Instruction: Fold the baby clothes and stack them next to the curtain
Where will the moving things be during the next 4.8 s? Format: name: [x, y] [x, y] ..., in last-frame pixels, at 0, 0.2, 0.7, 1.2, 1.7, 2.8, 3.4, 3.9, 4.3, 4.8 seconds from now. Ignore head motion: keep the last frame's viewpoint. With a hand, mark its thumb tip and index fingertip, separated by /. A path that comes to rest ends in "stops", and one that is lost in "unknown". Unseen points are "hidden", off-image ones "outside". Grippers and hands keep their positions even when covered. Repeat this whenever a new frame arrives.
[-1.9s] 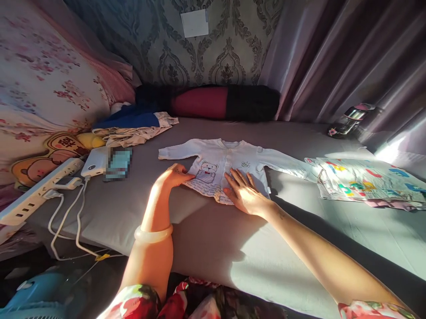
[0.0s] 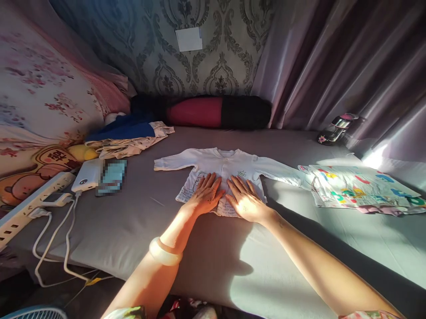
left hand: [222, 191]/[222, 179] [221, 185]/[220, 179] [219, 169]/[213, 160] [218, 155]/[217, 154] [221, 157]/[218, 151] [223, 157]/[223, 150] [255, 169]/[258, 162] [258, 172]/[258, 159] unknown
right hand: [229, 195]/[228, 182] [229, 191]/[227, 182] [227, 168]/[230, 161] [231, 158]/[235, 154] [229, 158]/[237, 152] [294, 173]/[291, 170] [291, 150]/[286, 149] [270, 139]/[270, 137] [261, 143]/[258, 139] [240, 151]/[239, 148]

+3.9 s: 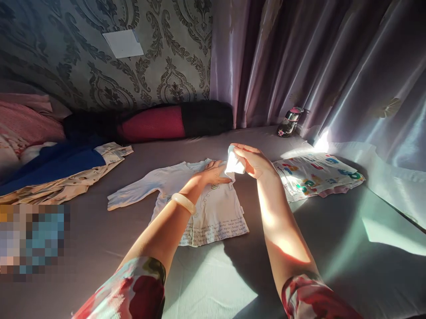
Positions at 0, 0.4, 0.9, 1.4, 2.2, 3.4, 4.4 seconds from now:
right hand: [232, 149]/[232, 145] [225, 154]/[222, 149] [207, 164]/[205, 160] [189, 191]/[184, 183] [199, 177]/[207, 167] [213, 172]/[221, 162] [174, 177]/[178, 166]

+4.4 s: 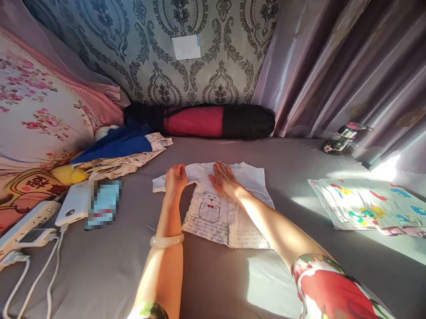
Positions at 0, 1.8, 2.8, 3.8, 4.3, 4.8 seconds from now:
left hand: [182, 169]/[186, 167] [194, 146]/[191, 153] [210, 175]/[214, 168] [229, 173]/[227, 166] [229, 175]/[229, 168] [225, 172]/[222, 165]
right hand: [210, 175]/[214, 165] [207, 173]/[204, 168] unknown

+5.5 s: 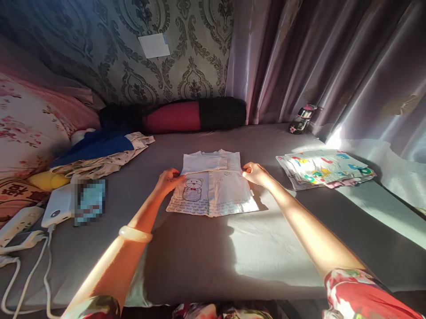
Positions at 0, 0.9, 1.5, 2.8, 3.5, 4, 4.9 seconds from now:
white baby shirt with bear print: [212, 183] [212, 183] [212, 185] [211, 162] stops
left hand: [185, 176]/[180, 174] [183, 191]/[176, 185] [168, 208]/[179, 198] [183, 162]/[189, 156] [182, 160]/[181, 157] [186, 160]/[182, 160] [208, 163]/[209, 157]
right hand: [243, 173]/[243, 169] [245, 186]/[244, 179] [261, 205]/[246, 199] [241, 161]/[230, 154] [238, 159]/[241, 154] [238, 159]/[242, 157] [212, 164]/[209, 157]

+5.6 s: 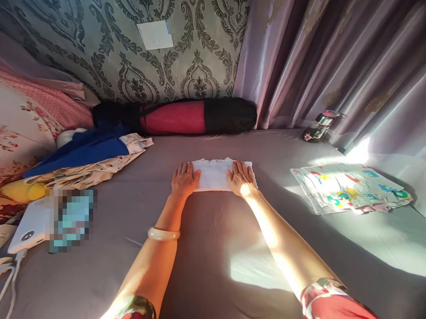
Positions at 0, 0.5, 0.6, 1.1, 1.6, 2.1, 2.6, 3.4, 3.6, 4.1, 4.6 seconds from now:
left hand: [197, 171]/[191, 164] [195, 170]/[190, 162] [195, 171]/[189, 163] [194, 171]/[189, 164] [203, 172]/[199, 164] [204, 172]/[199, 164] [214, 175]/[210, 166] [212, 175]/[215, 168] [210, 172]/[215, 166] [183, 168]/[186, 165] [177, 168]/[182, 165]
right hand: [229, 171]/[234, 163] [236, 168]/[241, 160] [237, 169]/[243, 161] [237, 169]/[242, 162] [229, 169]/[233, 162] [229, 168]/[233, 162] [222, 172]/[222, 164] [217, 175]/[213, 167] [217, 176]/[214, 167] [204, 172]/[206, 165] [200, 172]/[205, 164]

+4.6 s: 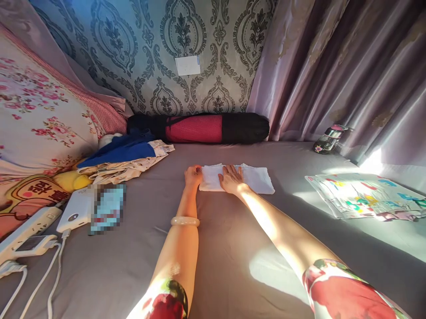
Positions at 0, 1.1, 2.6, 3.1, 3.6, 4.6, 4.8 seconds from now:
white baby shirt with bear print: [234, 178] [234, 179] [232, 179] [233, 180] [236, 177] [244, 207] [244, 208]
left hand: [197, 171]/[201, 168] [192, 167]/[196, 165] [220, 172]/[217, 168] [215, 170]/[214, 169] [214, 168]/[211, 167] [201, 217]/[212, 213] [199, 222]/[212, 217]
right hand: [220, 174]/[222, 168] [198, 179]/[201, 170] [246, 174]/[246, 168] [254, 171]/[251, 170] [259, 168]/[257, 165] [288, 220]/[272, 215] [293, 228]/[272, 218]

